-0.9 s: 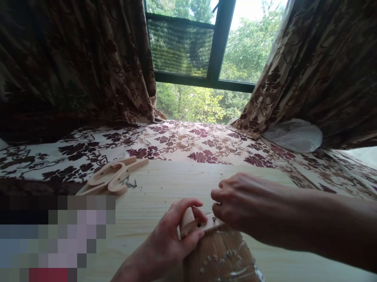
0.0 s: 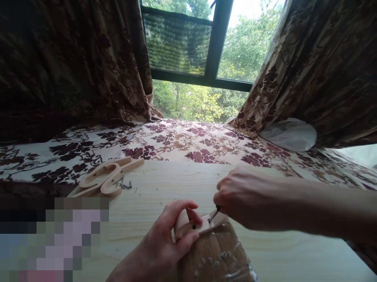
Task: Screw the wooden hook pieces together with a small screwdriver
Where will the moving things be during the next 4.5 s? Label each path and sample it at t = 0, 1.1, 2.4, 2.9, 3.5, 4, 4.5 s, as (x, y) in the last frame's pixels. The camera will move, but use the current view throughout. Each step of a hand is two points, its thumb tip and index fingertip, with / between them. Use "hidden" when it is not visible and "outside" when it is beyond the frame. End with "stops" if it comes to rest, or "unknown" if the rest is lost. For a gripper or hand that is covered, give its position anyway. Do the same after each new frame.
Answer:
wooden hook: (203, 224) (205, 225) (224, 229) (226, 227) (203, 206) (208, 219) (208, 223)
small black-handled screwdriver: (218, 208) (247, 200) hidden hidden (240, 220) (254, 202) (225, 213)
taped cardboard block: (216, 255) (218, 240) (217, 244) (221, 246) (211, 230) (218, 245) (222, 255)
small metal screw: (210, 221) (211, 222) (225, 228) (227, 226) (206, 205) (211, 217) (215, 225)
left hand: (191, 233)/(196, 210) (198, 254)/(200, 222) (196, 276)/(192, 212) (197, 271)/(192, 207) (194, 226)/(193, 208) (203, 239)/(207, 218) (205, 234)/(204, 209)
right hand: (229, 206)/(235, 215) (234, 204)/(228, 207) unknown

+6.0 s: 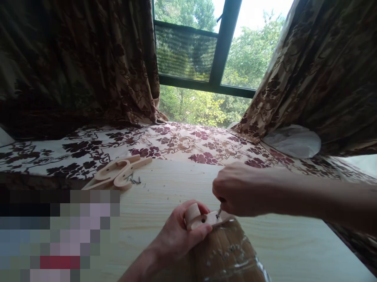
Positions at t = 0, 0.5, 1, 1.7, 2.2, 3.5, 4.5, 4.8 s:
small black-handled screwdriver: (221, 208) (220, 208) (220, 213) hidden hidden (227, 205) (248, 195) (248, 206)
left hand: (212, 228)/(207, 218) (211, 228)/(207, 219) (210, 227)/(207, 218) (210, 228)/(207, 218) (210, 228)/(207, 218) (209, 228)/(207, 219) (211, 242)/(207, 212) (200, 243)/(197, 215)
right hand: (230, 202)/(230, 204) (225, 202)/(233, 202) (222, 206)/(233, 215) (227, 208)/(233, 214) (227, 212)/(237, 221) (232, 206)/(234, 210) (236, 201)/(229, 191) (238, 210)/(230, 205)

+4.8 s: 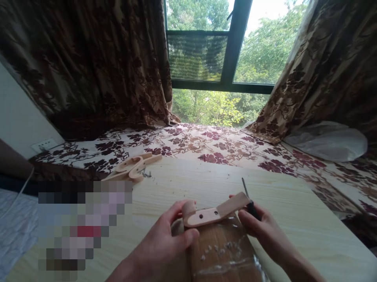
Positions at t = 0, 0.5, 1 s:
wooden hook: (213, 214) (215, 210) (224, 215)
small black-handled screwdriver: (250, 205) (256, 208) (280, 210)
taped cardboard block: (223, 251) (224, 251) (231, 257)
small metal screw: (216, 213) (219, 210) (229, 215)
left hand: (195, 233)/(196, 208) (199, 214)/(197, 200) (214, 232)/(203, 198)
right hand: (238, 208)/(232, 203) (240, 211)/(232, 200) (259, 210)/(254, 201)

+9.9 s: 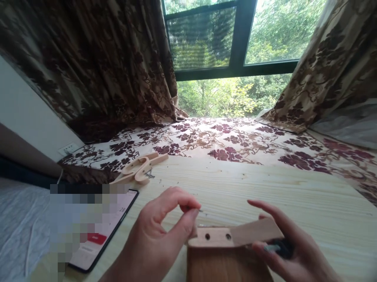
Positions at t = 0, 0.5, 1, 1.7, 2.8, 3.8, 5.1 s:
small black-handled screwdriver: (279, 248) (273, 237) (294, 232) (255, 249) (245, 244) (226, 217) (219, 211)
small metal screw: (199, 210) hidden hidden hidden hidden hidden (204, 230)
left hand: (194, 211)/(198, 214) (211, 230)/(213, 251) (211, 230)/(216, 249) (209, 231)/(212, 249) (202, 235)/(209, 245) (214, 241)/(206, 246) (208, 241)/(209, 239)
right hand: (252, 240)/(249, 204) (254, 236)/(247, 202) (294, 241)/(281, 236) (260, 257)/(250, 276) (252, 248)/(230, 254) (219, 222)/(224, 224) (214, 213)/(221, 213)

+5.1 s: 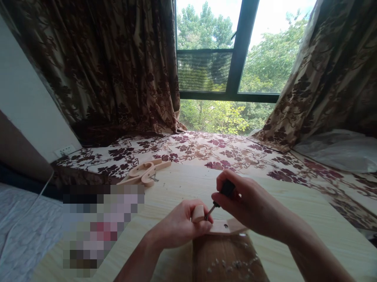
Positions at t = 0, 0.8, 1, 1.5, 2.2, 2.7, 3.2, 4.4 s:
small black-handled screwdriver: (221, 196) (220, 201) (220, 200) (221, 204) (216, 197) (217, 196) (218, 199) (217, 201)
left hand: (210, 227)/(211, 226) (209, 232)/(211, 204) (197, 235)/(204, 214) (221, 269)/(212, 226) (219, 258)/(213, 221) (218, 257)/(213, 222) stops
right hand: (218, 197)/(223, 197) (219, 206)/(223, 206) (218, 207)/(220, 205) (220, 213)/(223, 212) (212, 203)/(216, 201) (221, 201)/(218, 201) (217, 203)/(221, 206) (222, 202)/(218, 203)

